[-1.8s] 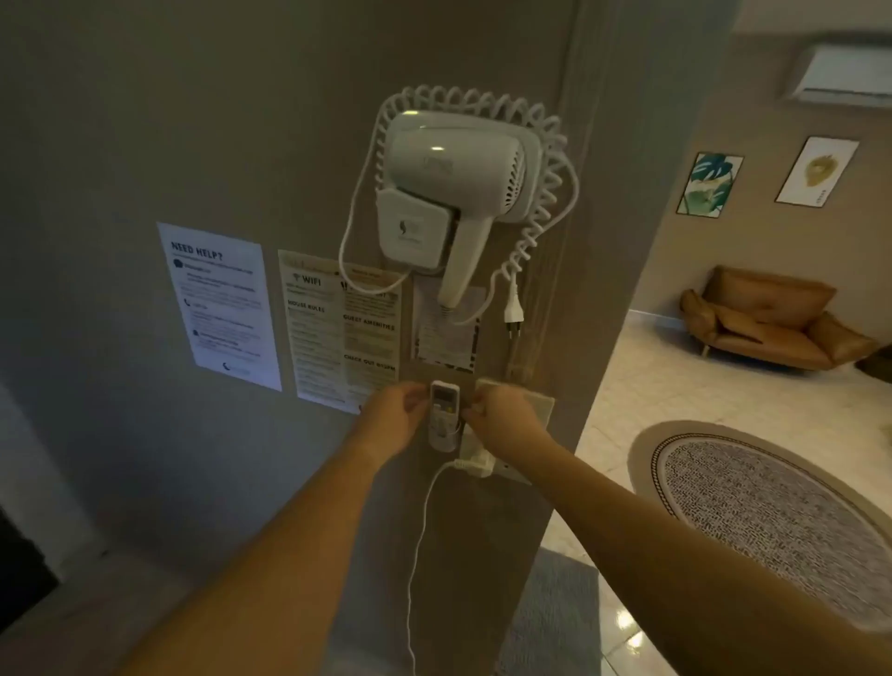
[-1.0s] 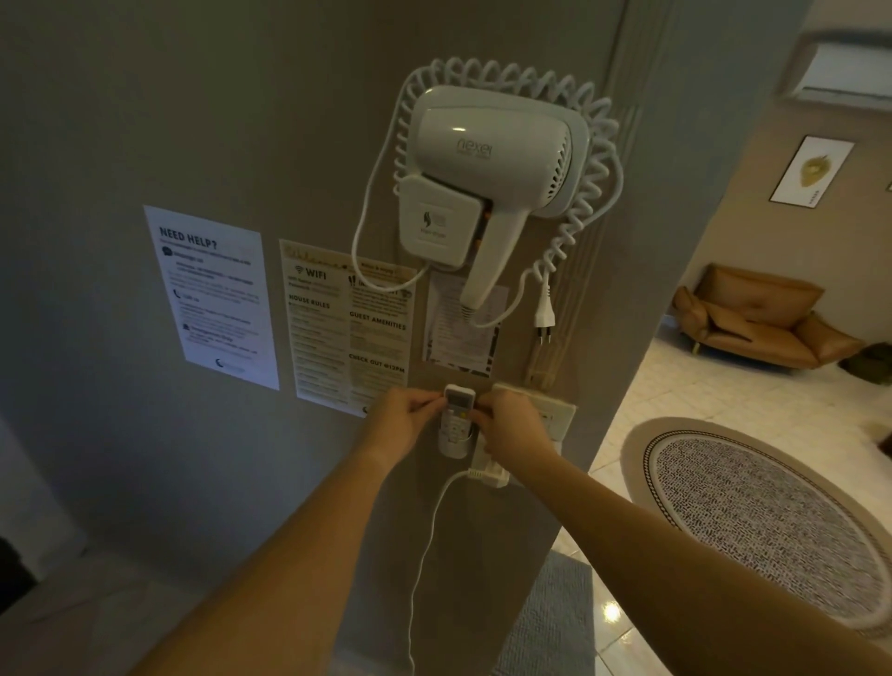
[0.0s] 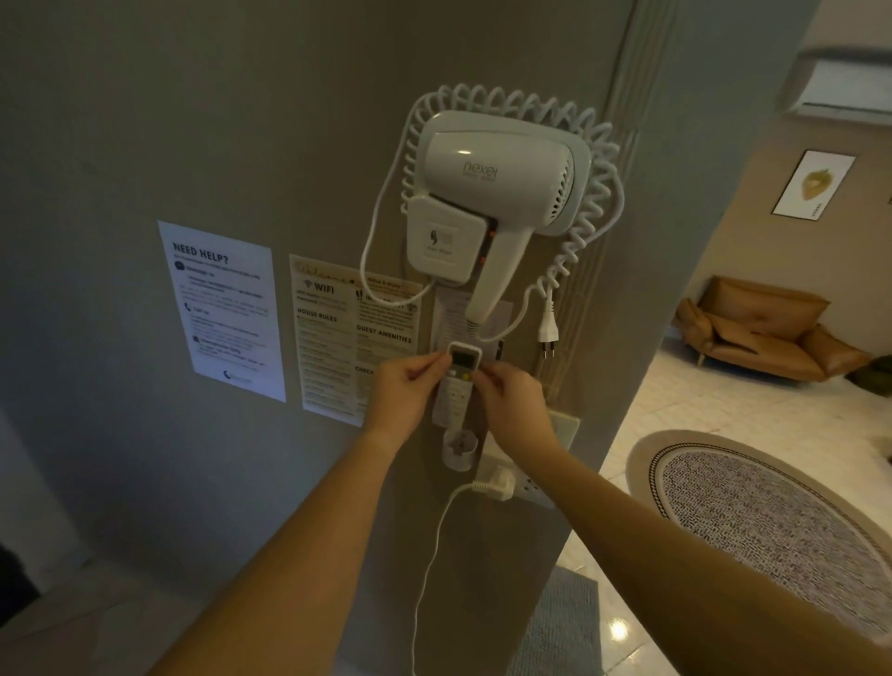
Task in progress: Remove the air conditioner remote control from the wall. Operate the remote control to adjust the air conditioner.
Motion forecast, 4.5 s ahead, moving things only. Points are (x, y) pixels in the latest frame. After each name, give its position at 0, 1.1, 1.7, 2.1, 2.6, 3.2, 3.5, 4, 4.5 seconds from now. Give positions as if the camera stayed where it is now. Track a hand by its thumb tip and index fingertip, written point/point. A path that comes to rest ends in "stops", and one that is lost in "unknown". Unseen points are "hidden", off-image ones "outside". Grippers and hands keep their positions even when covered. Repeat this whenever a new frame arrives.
white air conditioner remote control: (460, 387) (754, 456) outside outside outside outside outside outside outside
left hand: (444, 361)/(449, 355) (741, 427)/(738, 407) outside outside outside outside outside outside outside
right hand: (479, 372)/(471, 379) (778, 452)/(750, 434) outside outside outside outside outside outside outside

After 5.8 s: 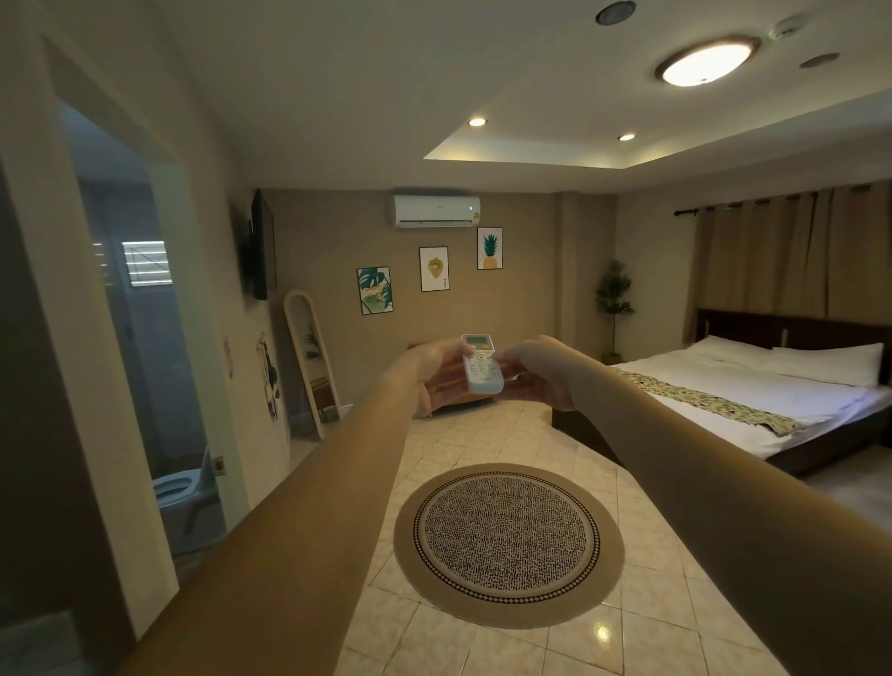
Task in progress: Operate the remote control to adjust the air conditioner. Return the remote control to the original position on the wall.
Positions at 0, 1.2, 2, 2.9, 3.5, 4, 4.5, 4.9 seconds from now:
white air conditioner remote control: (481, 364) (485, 350) (484, 363) (491, 362) (498, 368) (499, 382) (445, 416) (353, 435)
left hand: (477, 357)/(475, 366) (478, 345)/(475, 338) (475, 358)/(475, 364) (481, 357)/(482, 342) (488, 364)/(489, 349) (490, 379)/(486, 364) (437, 417)/(430, 394) (341, 433)/(335, 411)
right hand: (493, 360)/(488, 368) (498, 347)/(491, 343) (497, 363)/(491, 369) (510, 363)/(501, 354) (517, 369)/(508, 360) (516, 382)/(508, 370) (464, 416)/(453, 402) (373, 431)/(363, 418)

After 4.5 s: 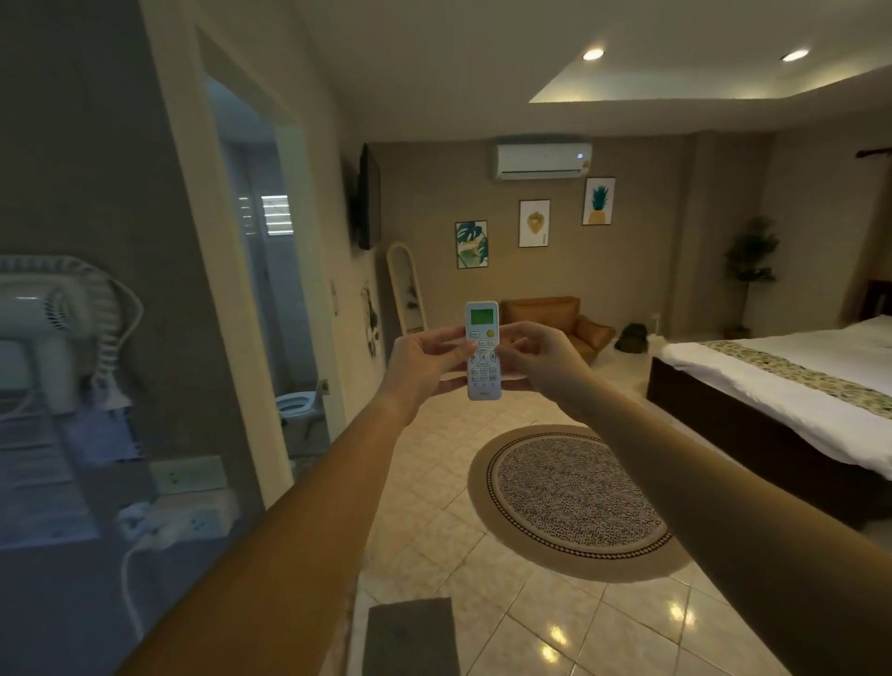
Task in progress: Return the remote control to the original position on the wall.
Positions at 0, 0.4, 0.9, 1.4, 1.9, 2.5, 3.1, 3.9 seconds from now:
white air conditioner remote control: (482, 350) (404, 356) (275, 370) (163, 417) (103, 472) (111, 482) (116, 498) (113, 504)
left hand: (473, 348)/(472, 330) (393, 352)/(393, 336) (262, 367)/(264, 349) (146, 414)/(151, 400) (84, 471)/(90, 454) (92, 479)/(102, 465) (99, 491)/(109, 477) (92, 480)/(106, 486)
right hand: (498, 351)/(492, 340) (420, 355)/(414, 344) (289, 366)/(288, 351) (175, 415)/(178, 401) (120, 470)/(123, 455) (127, 479)/(128, 466) (132, 489)/(131, 476) (129, 492)/(131, 486)

